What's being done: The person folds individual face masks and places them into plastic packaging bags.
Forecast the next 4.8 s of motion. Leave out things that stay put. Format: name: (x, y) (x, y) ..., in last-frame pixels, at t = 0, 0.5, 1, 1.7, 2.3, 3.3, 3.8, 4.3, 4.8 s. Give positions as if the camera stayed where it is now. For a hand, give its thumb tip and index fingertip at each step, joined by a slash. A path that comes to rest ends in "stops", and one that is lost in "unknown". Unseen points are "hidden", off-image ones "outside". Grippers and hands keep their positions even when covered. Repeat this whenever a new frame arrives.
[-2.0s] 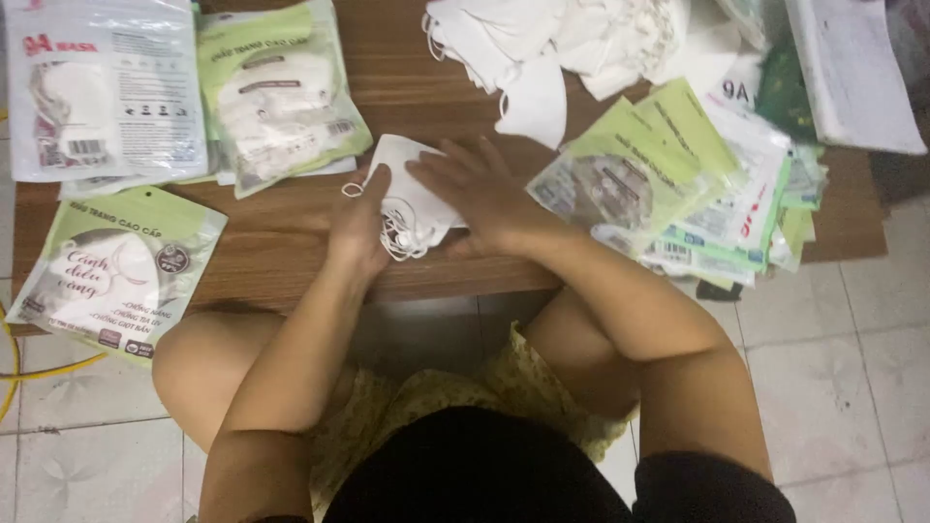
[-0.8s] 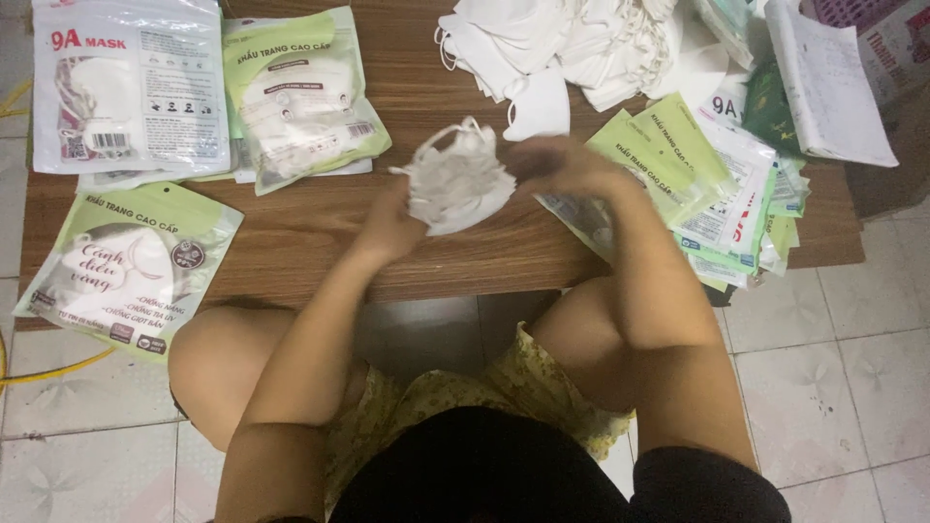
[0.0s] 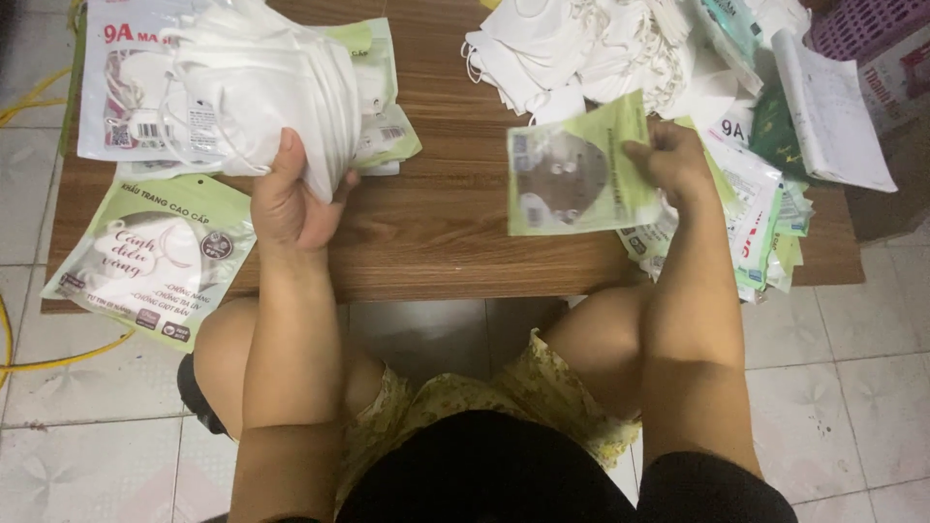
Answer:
stack of folded white face masks: (269, 99) (457, 186) (500, 228) (541, 161) (550, 155) (480, 212) (485, 229) (443, 254) (301, 273)
green mask bag with clear window: (578, 167) (460, 247) (460, 247) (453, 223) (434, 203) (427, 217) (425, 223) (444, 246) (300, 264)
left hand: (290, 134)/(301, 108) (433, 206)/(429, 181) (482, 237)/(466, 212) (474, 235)/(468, 205) (472, 224)/(465, 209) (434, 199)/(434, 189) (468, 217)/(457, 182) (460, 247)/(437, 199) (286, 270)/(262, 266)
right hand: (630, 147)/(637, 148) (514, 216)/(516, 193) (507, 222)/(501, 180) (557, 158)/(564, 127) (560, 153)/(570, 124) (484, 212)/(484, 187) (477, 217)/(471, 196) (442, 252)/(428, 229) (389, 226)/(374, 178)

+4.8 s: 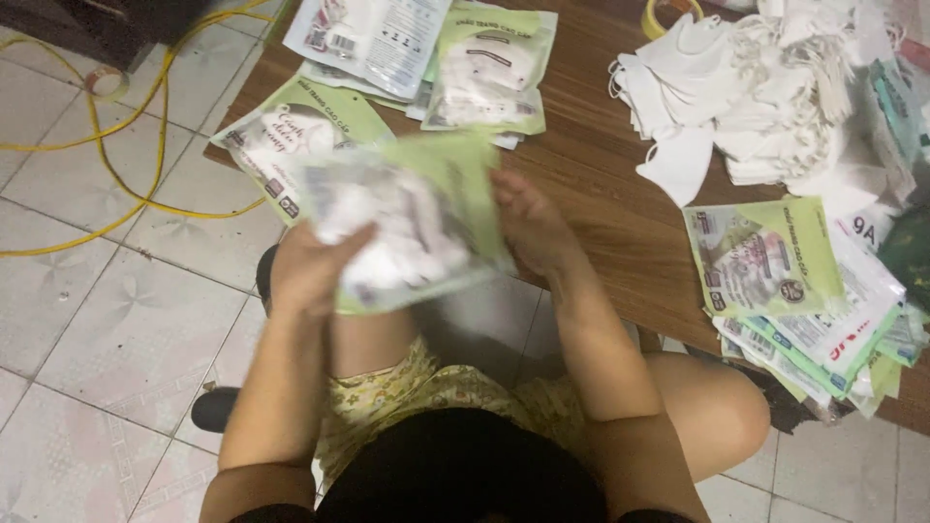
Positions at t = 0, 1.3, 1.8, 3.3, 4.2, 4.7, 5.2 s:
stack of folded white face masks: (395, 232) (253, 132) (256, 144) hidden hidden hidden hidden
green mask bag with clear window: (404, 221) (258, 131) (258, 137) (272, 126) stops
white face mask: (679, 164) (679, 164) (679, 164) (520, 206) (511, 194) (507, 185) (501, 187)
bunch of white face masks: hidden hidden hidden hidden hidden (696, 124) (593, 161)
left hand: (386, 225)/(364, 217) (237, 126)/(222, 158) (237, 139)/(214, 162) (503, 186)/(510, 181) (493, 173)/(504, 172) (488, 160)/(495, 163) (480, 159)/(489, 164)
right hand: (483, 216)/(483, 172) (408, 84)/(428, 105) (415, 115)/(435, 126) (534, 200)/(534, 198) (656, 94)/(645, 73) (730, 139)/(740, 121) (588, 203)/(598, 154)

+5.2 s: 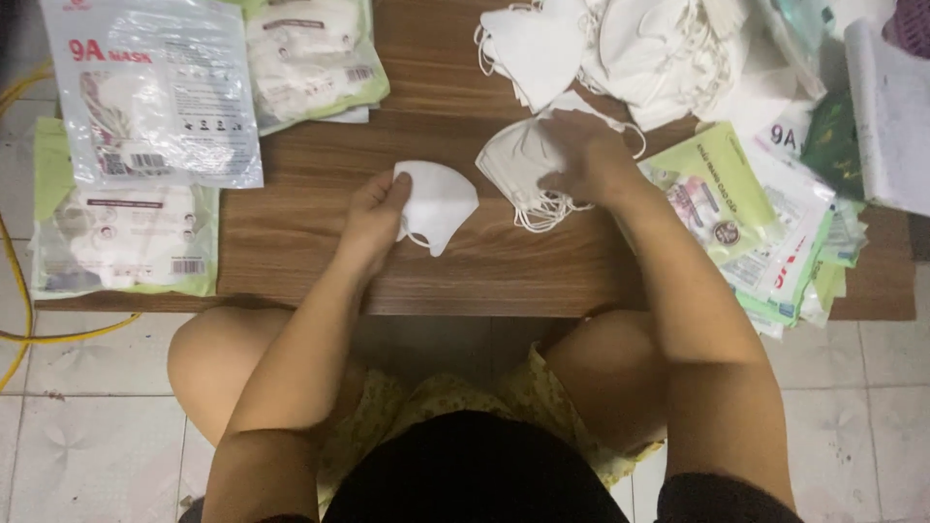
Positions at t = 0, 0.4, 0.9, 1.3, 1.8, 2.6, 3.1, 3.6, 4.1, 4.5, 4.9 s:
bunch of white face masks: (530, 167) (540, 146) (518, 150) stops
white face mask: hidden hidden hidden (559, 165) (475, 221) (446, 208) (447, 211) (434, 202) hidden hidden hidden
white face mask: hidden hidden hidden hidden hidden hidden (546, 157) (540, 167) (465, 224) (459, 223) (445, 208)
left hand: (400, 177)/(414, 175) (404, 185)/(417, 181) (407, 186)/(420, 179) (414, 181)/(426, 173) (421, 185)/(441, 183) (416, 188)/(426, 182) (408, 184)/(425, 182) (407, 180)/(418, 179) (418, 186)/(435, 189) (426, 192)/(436, 189) (407, 178)/(415, 172)
right hand: (540, 185)/(539, 124) (524, 168)/(546, 110) (549, 168)/(546, 113) (566, 143)/(571, 134) (475, 183)/(478, 172) (538, 156)/(554, 111) (540, 169)/(558, 120) (541, 145)/(548, 137) (462, 196)/(468, 190) (468, 189)/(469, 179) (529, 161)/(546, 105)

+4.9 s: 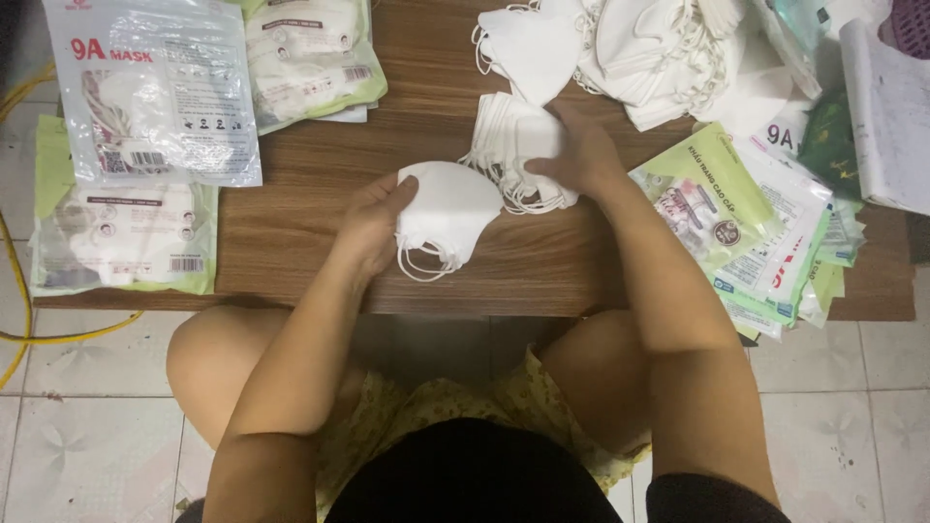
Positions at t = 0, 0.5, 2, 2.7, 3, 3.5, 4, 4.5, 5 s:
white face mask: hidden hidden (550, 164) (479, 234) (477, 233) (442, 209) (441, 209) (441, 211) hidden
white face mask: hidden hidden hidden hidden hidden hidden hidden (544, 166) (469, 229)
left hand: (410, 180)/(418, 175) (407, 181)/(416, 178) (408, 185)/(417, 181) (430, 192)/(445, 194) (437, 194)/(450, 199) (413, 188)/(423, 183) (415, 200)/(418, 153) (421, 198)/(430, 183) (432, 195)/(437, 194)
right hand: (530, 165)/(547, 111) (530, 165)/(551, 122) (540, 160)/(553, 130) (466, 215)/(467, 202) (462, 209)/(467, 199) (536, 144)/(540, 124) (544, 168)/(551, 111) (549, 150)/(553, 138) (461, 203)/(463, 192)

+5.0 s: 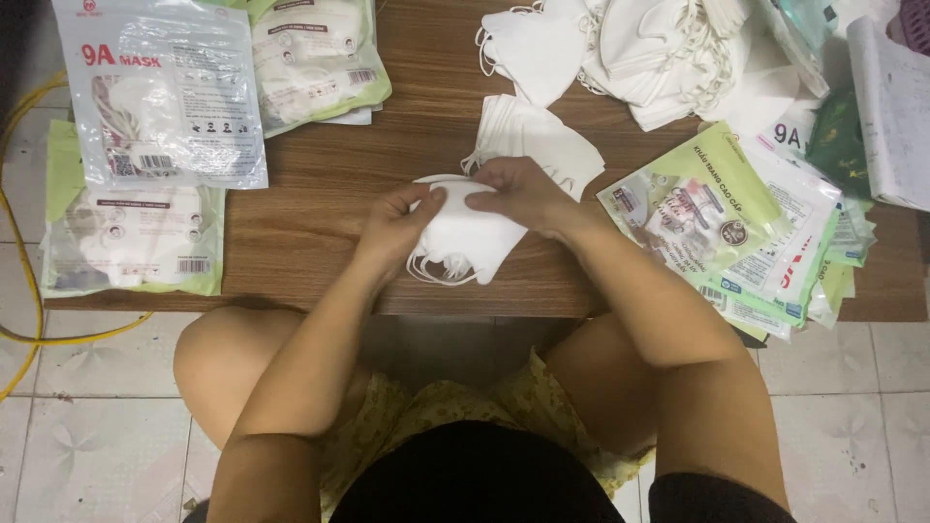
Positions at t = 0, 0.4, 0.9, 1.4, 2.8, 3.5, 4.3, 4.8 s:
white face mask: hidden hidden hidden hidden (552, 159) (491, 220) (473, 227) (460, 221)
right hand: (466, 202)/(468, 190) (532, 146)/(535, 129) (541, 158)/(566, 120) (540, 159)/(556, 114) (551, 158)/(559, 140) (488, 184)/(484, 176) (469, 189)/(467, 179) (548, 158)/(568, 120)

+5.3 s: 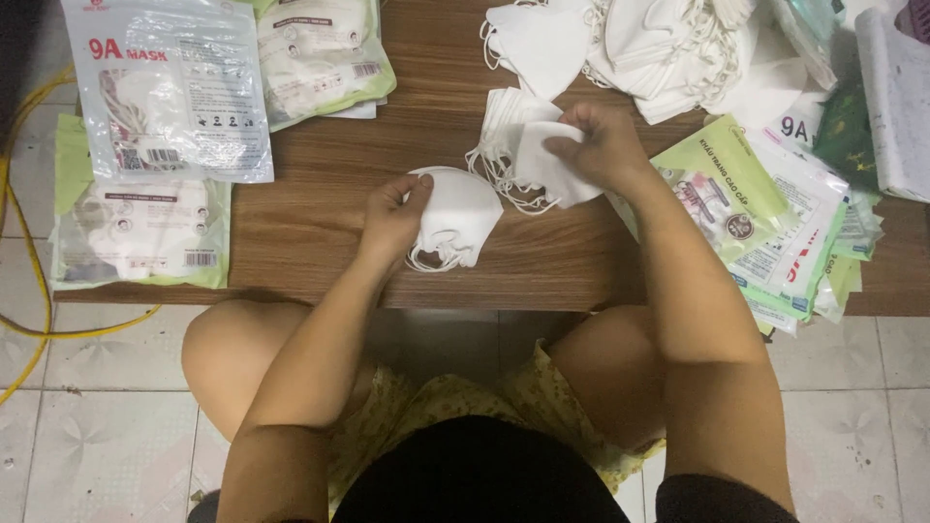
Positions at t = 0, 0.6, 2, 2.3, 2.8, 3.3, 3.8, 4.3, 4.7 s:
white face mask: (555, 163) (478, 225) (459, 215) (452, 213) hidden hidden hidden hidden hidden
white face mask: hidden hidden (546, 142) (515, 182) (477, 217) (472, 221) (465, 213) stops
left hand: (425, 179)/(436, 185) (435, 188)/(443, 191) (429, 188)/(431, 186) (428, 182)/(434, 177) (434, 183)/(442, 179) (440, 189)/(444, 183) (430, 196)/(434, 155) (425, 197)/(444, 185) (426, 192)/(446, 182)
right hand: (555, 143)/(564, 131) (474, 193)/(482, 181) (552, 139)/(563, 120) (523, 167)/(521, 153) (474, 199)/(479, 192) (467, 204)/(474, 195) (548, 159)/(569, 109) (546, 157)/(569, 117) (548, 150)/(564, 114)

